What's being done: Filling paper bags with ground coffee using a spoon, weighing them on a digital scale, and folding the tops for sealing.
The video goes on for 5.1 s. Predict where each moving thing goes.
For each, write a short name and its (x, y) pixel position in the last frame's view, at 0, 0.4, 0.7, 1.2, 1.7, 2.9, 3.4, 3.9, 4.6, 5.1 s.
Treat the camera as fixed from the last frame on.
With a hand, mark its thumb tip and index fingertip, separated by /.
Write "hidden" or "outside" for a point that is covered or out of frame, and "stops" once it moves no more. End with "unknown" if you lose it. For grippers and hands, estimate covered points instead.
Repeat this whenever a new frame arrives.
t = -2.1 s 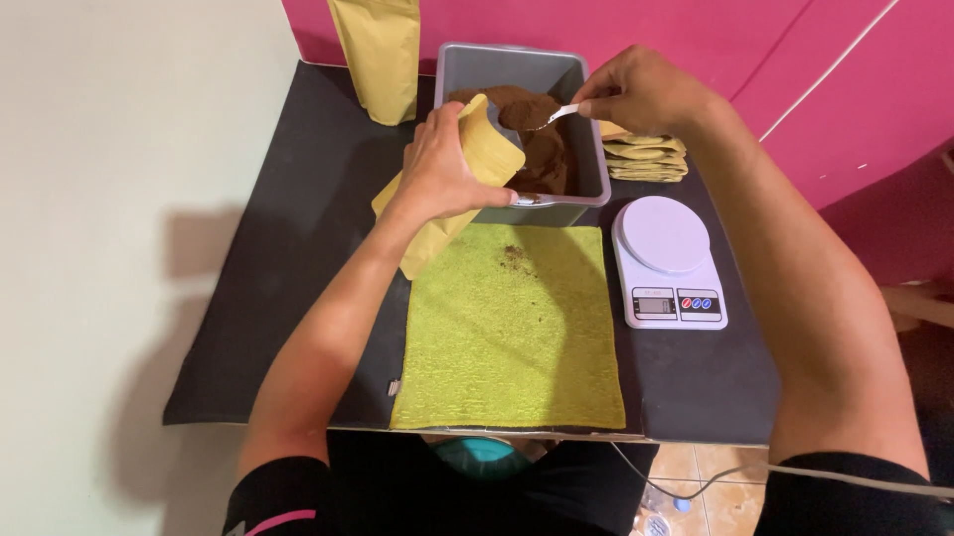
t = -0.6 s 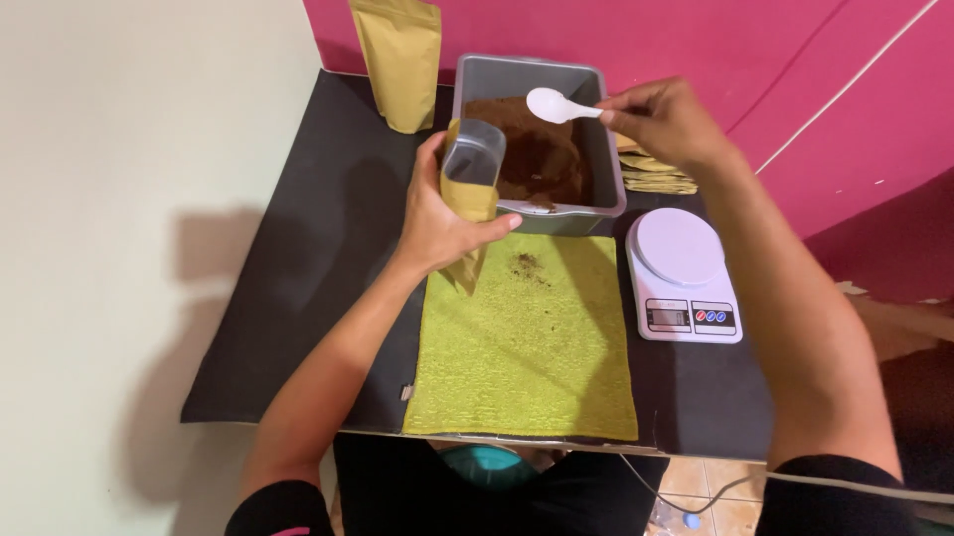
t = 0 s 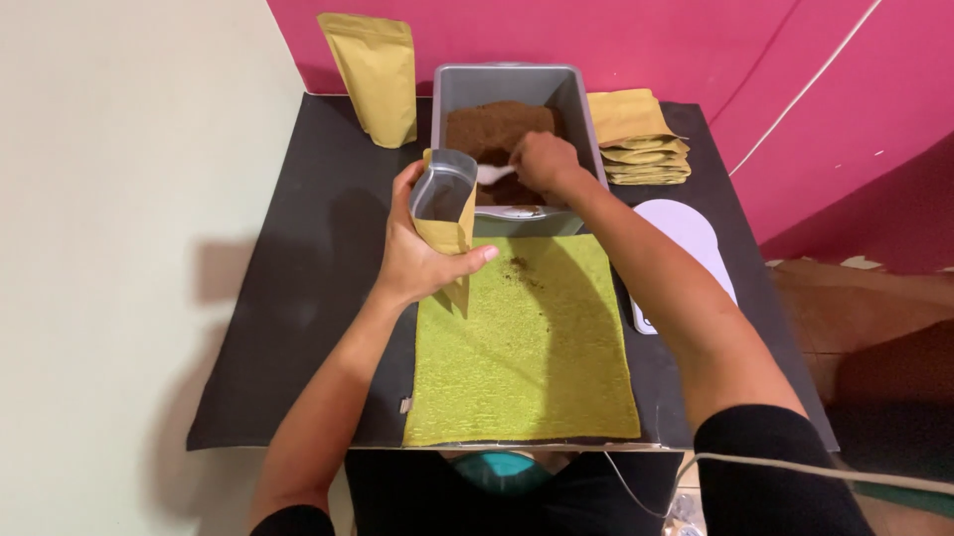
white plastic spoon: (502, 171) (500, 164) (516, 179) (505, 169) (529, 176) (524, 180) (527, 159) (495, 166) (522, 160) (495, 167)
left hand: (496, 256)/(431, 164) (499, 266)/(438, 171) (496, 271)/(440, 174) (494, 271)/(439, 178) stops
right hand: (520, 169)/(516, 164) (518, 161)/(513, 158) (531, 175)/(534, 171) (522, 166)/(525, 160) (546, 166)/(550, 162) (542, 167)/(543, 168) (543, 134)/(545, 142) (506, 168)/(505, 164) (543, 139)/(545, 144) (509, 166)/(510, 164)

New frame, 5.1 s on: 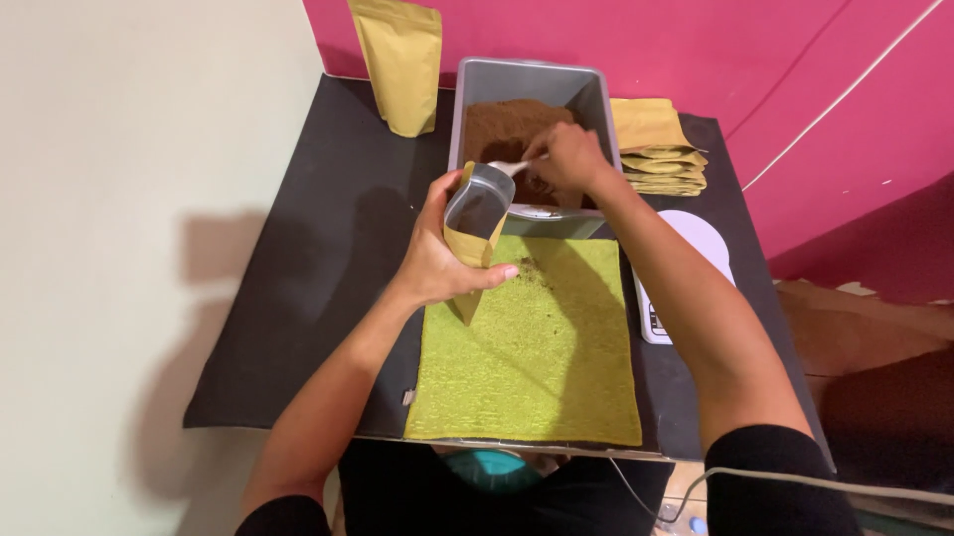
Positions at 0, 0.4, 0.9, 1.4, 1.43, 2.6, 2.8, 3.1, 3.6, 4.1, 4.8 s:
open yellow-brown paper pouch: (473, 241) (474, 241) (474, 244) (474, 244) (476, 246) (471, 238) (468, 237) (469, 236) (470, 234) (467, 231) (447, 229)
white plastic spoon: (519, 167) (523, 156) (550, 162) (537, 187) (540, 186) (533, 174) (536, 147) (561, 148) (526, 181) (519, 178) (567, 145)
left hand: (512, 277)/(471, 176) (512, 277)/(471, 176) (513, 280)/(467, 177) (514, 280)/(472, 179) (515, 279)/(473, 178) (514, 274)/(469, 171) (512, 272)/(468, 171) (511, 271)/(467, 173) (511, 269)/(470, 172) (511, 260)/(464, 167) (498, 234)/(453, 149)
right hand: (533, 167)/(534, 165) (547, 153)/(543, 155) (571, 153)/(570, 157) (556, 182)/(550, 185) (561, 172)/(556, 178) (554, 167)/(549, 167) (558, 141)/(560, 145) (585, 129)/(583, 134) (536, 178)/(530, 177) (533, 175)/(529, 171) (588, 144)/(583, 138)

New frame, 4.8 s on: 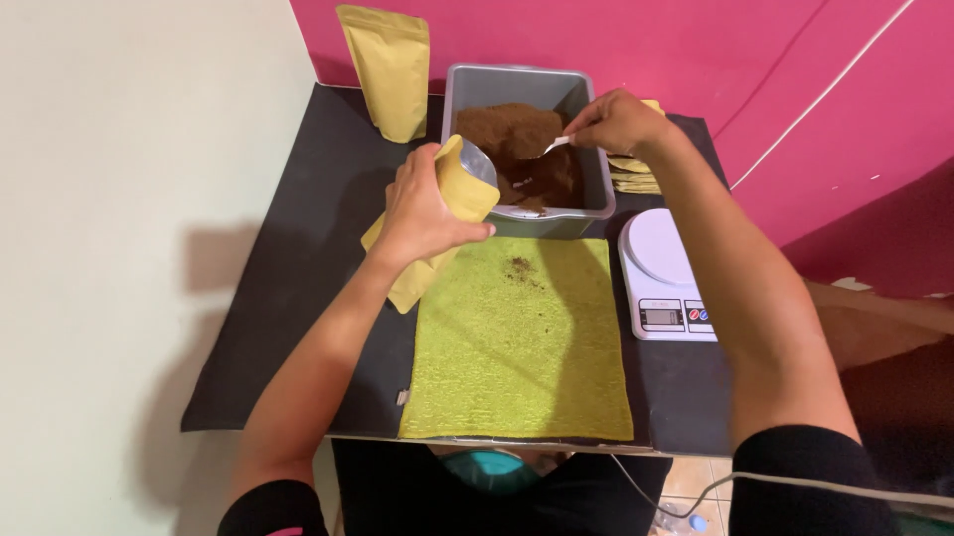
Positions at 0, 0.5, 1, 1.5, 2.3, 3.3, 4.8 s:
open yellow-brown paper pouch: (437, 226) (444, 228) (447, 227) (455, 217) (468, 218) (450, 230) (450, 234)
white plastic spoon: (553, 144) (557, 134) (526, 151) (491, 153) (509, 142) (559, 178) (517, 167)
left hand: (486, 231)/(441, 149) (498, 229)/(446, 156) (500, 228)/(445, 154) (509, 223)/(450, 145) (512, 231)/(447, 147) (500, 255)/(435, 171) (500, 260)/(439, 174)
right hand: (574, 142)/(569, 137) (583, 131)/(576, 122) (550, 144)/(546, 139) (513, 152)/(499, 161) (551, 133)/(545, 130) (580, 147)/(580, 154) (542, 151)/(543, 159)

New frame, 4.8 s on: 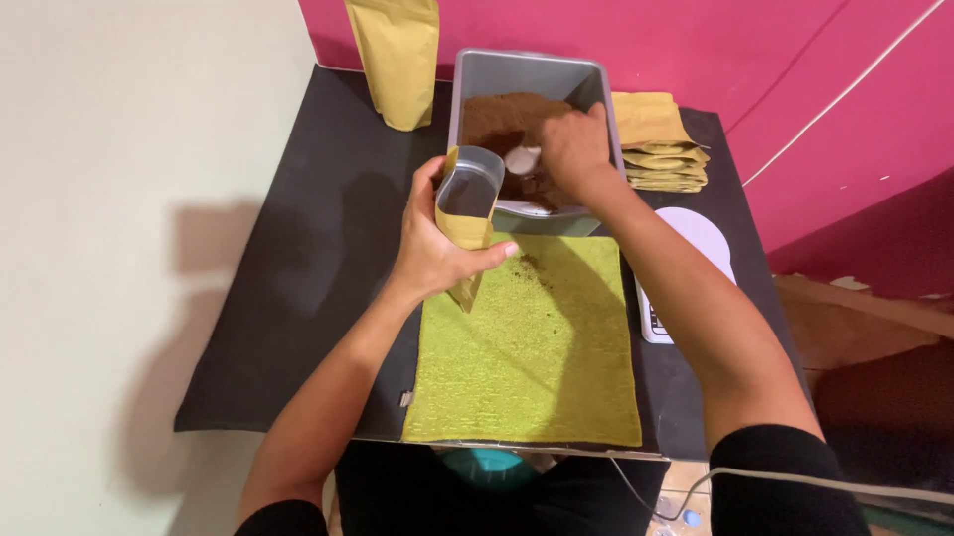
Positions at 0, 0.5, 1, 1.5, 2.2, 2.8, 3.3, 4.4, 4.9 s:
white plastic spoon: (529, 156) (524, 153) (518, 158) (511, 162) (517, 150) (513, 172) (553, 155) (563, 174) (552, 162)
right hand: (556, 141)/(556, 149) (550, 146)/(548, 150) (588, 138)/(590, 147) (525, 159)/(523, 160) (538, 147)/(537, 150) (526, 166)/(524, 168) (567, 161)/(573, 160) (583, 137)/(579, 140) (575, 147)/(572, 153)

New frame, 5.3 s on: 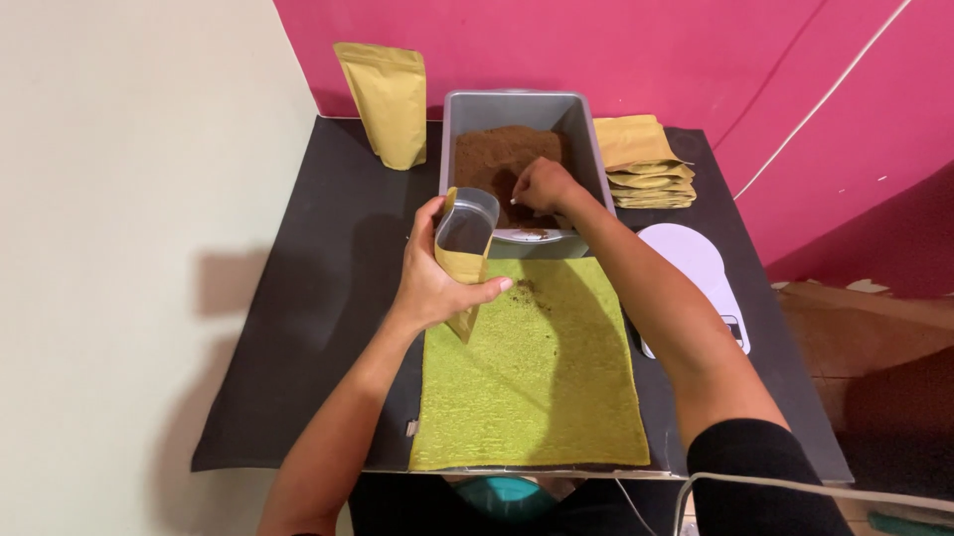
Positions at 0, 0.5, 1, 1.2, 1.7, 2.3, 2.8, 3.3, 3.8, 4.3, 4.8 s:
open yellow-brown paper pouch: (462, 262) (463, 262) (441, 257) (438, 249) (446, 248) (453, 252) (471, 244) (464, 254) (454, 273) stops
white plastic spoon: (514, 199) (511, 202) (526, 182) (537, 172) (547, 153) (514, 184) (477, 187) (504, 176) (527, 187) (520, 203) (497, 211)
left hand: (509, 289)/(453, 201) (506, 283)/(448, 202) (493, 267)/(436, 181) (490, 255)/(437, 175) (496, 249)/(445, 176) (504, 252)/(447, 180) (516, 255)/(451, 177) (505, 268)/(439, 188) (503, 296)/(442, 215) (501, 304)/(441, 215) (498, 306)/(440, 218)
right hand: (518, 200)/(515, 200) (520, 196)/(519, 194) (541, 175)/(539, 171) (555, 169)/(550, 161) (573, 147)/(565, 141) (536, 179)/(531, 174) (492, 175)/(498, 176) (545, 165)/(537, 161) (548, 186)/(548, 183) (537, 192)/(543, 192) (515, 201)/(515, 203)

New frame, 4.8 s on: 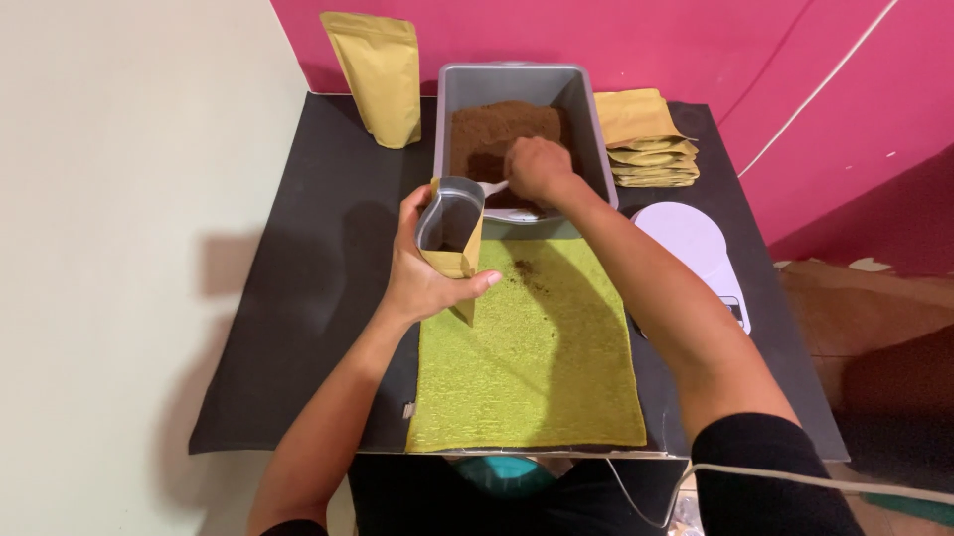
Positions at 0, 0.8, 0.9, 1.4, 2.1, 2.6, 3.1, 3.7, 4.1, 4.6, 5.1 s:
white plastic spoon: (496, 186) (503, 157) (505, 177) (509, 171) (516, 162) (540, 153) (509, 151) (496, 180) (562, 162) (520, 153) (540, 163)
right hand: (515, 175)/(515, 178) (527, 152)/(526, 151) (525, 168)/(523, 172) (567, 138)/(568, 150) (540, 150)/(545, 153) (562, 129)/(561, 137) (534, 145)/(531, 149) (506, 178)/(505, 177) (580, 132)/(581, 141) (544, 145)/(544, 152) (555, 153)/(566, 162)

